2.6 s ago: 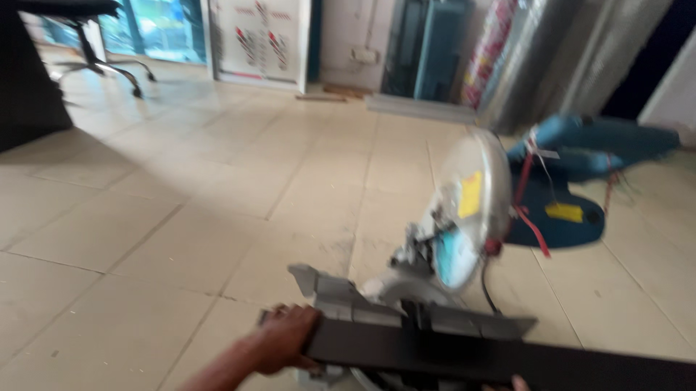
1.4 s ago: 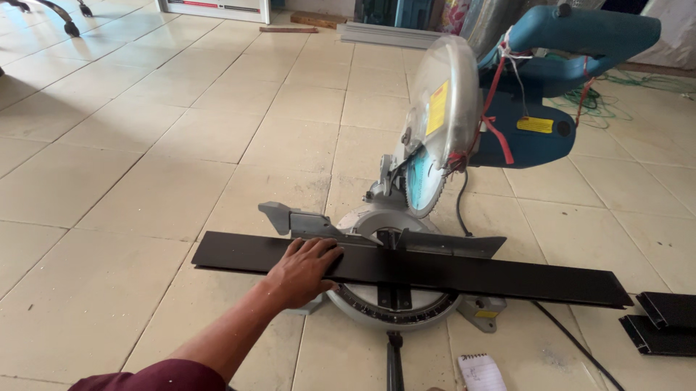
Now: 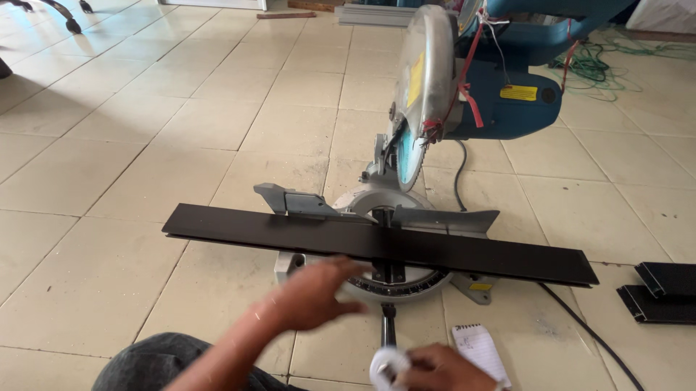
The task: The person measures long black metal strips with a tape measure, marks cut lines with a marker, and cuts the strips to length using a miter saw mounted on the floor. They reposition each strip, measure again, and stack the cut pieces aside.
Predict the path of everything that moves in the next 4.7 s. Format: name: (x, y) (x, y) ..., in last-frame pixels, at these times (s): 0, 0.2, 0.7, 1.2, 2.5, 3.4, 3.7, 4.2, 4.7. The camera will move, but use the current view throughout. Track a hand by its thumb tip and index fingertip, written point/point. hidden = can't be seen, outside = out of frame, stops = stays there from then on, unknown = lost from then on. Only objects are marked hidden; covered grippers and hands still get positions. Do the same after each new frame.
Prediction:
long black metal strip: (375, 242) (375, 242) (375, 242) (375, 242) (390, 249) (397, 249) (362, 247) (334, 252) (338, 250)
white and blue tape measure: (389, 369) (423, 321) (421, 324) (439, 290) (548, 288) (549, 285) (551, 280) (575, 276) (579, 279)
left hand: (366, 315)/(371, 270) (398, 351)/(402, 304) (400, 321)/(390, 327) (383, 275)/(387, 285) (167, 234)/(168, 232) (174, 219)/(172, 219) (182, 216)/(189, 219) (165, 214)/(171, 221) (211, 193)/(185, 183)
right hand: (406, 374)/(399, 374) (434, 334)/(417, 325) (427, 334)/(409, 310) (442, 288)/(421, 284) (495, 286)/(502, 282) (514, 282)/(523, 284) (521, 277)/(537, 280) (536, 272)/(558, 277) (544, 277)/(568, 283)

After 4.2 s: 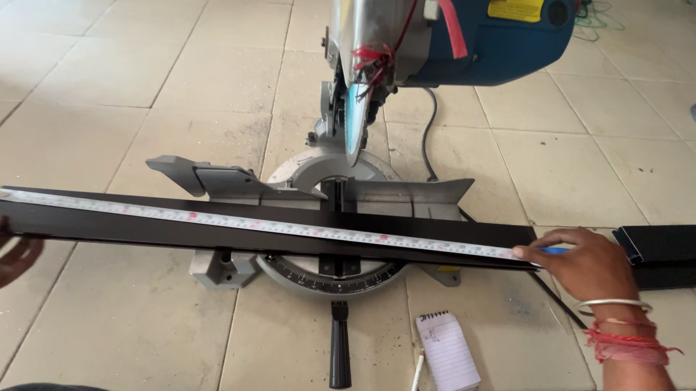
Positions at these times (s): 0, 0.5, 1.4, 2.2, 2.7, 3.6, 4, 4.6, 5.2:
long black metal strip: (281, 231) (282, 231) (263, 227) stops
white and blue tape measure: (555, 254) (557, 256) (529, 252) stops
left hand: (32, 202)/(47, 209) (84, 172)/(43, 159) (268, 252)/(278, 194) (282, 248)/(276, 195) stops
right hand: (511, 251)/(534, 254) (518, 256)/(544, 259) (491, 253)/(515, 256) stops

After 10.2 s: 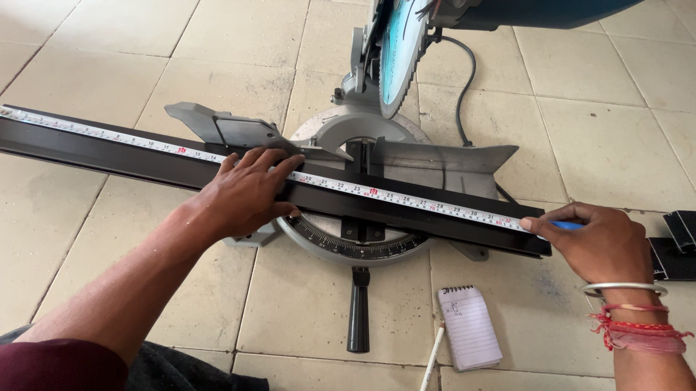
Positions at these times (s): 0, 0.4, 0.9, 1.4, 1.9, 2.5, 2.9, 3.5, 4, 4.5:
long black metal strip: (277, 186) (278, 185) (278, 186) (278, 187) (278, 187) (276, 189) (263, 186) (246, 189) stops
white and blue tape measure: (568, 227) (569, 227) (567, 228) (567, 229) (568, 229) (565, 228) (568, 236) (620, 295) (561, 337) (441, 371)
left hand: (297, 212)/(299, 153) (298, 212)/(300, 153) (297, 213)/(299, 154) (298, 214)/(300, 155) (298, 213)/(300, 154) (300, 214)/(301, 156) (291, 179)/(288, 171) (294, 249)/(300, 221) (300, 277)/(288, 276) (299, 286)/(275, 278)
right hand: (522, 226)/(549, 232) (523, 227)/(550, 232) (522, 228)/(549, 233) (522, 228)/(548, 234) (522, 228)/(548, 233) (522, 227)/(546, 230) (524, 232)/(540, 222) (568, 287)/(589, 284) (527, 313)/(530, 303) (425, 338)/(428, 348)

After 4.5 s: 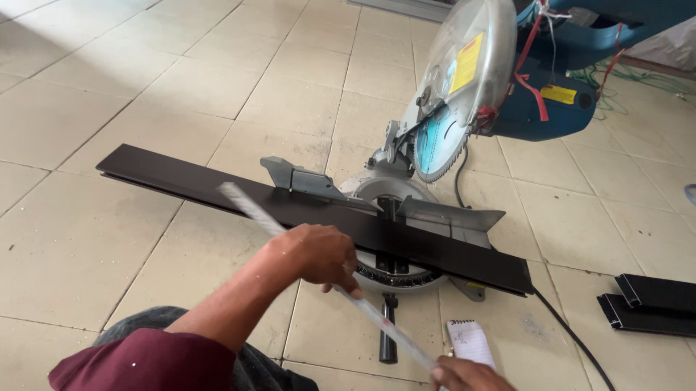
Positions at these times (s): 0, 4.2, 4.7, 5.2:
left hand: (357, 296)/(336, 290) (412, 264)/(430, 227) stops

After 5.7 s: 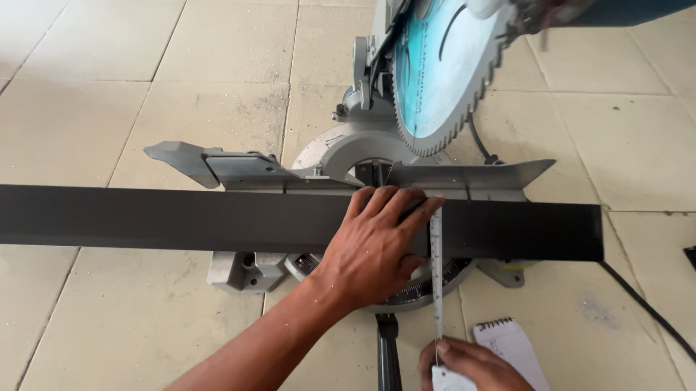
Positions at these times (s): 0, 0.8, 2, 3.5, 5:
long black metal strip: (272, 223) (297, 220) (337, 231) stops
white and blue tape measure: (451, 380) (467, 334) (482, 337) stops
left hand: (415, 265)/(436, 194) (425, 245)/(444, 168) (445, 269)/(470, 191) (449, 271)/(459, 186) (452, 270)/(463, 186)
right hand: (443, 338)/(427, 366) (452, 278)/(433, 305) (465, 268)/(450, 306) stops

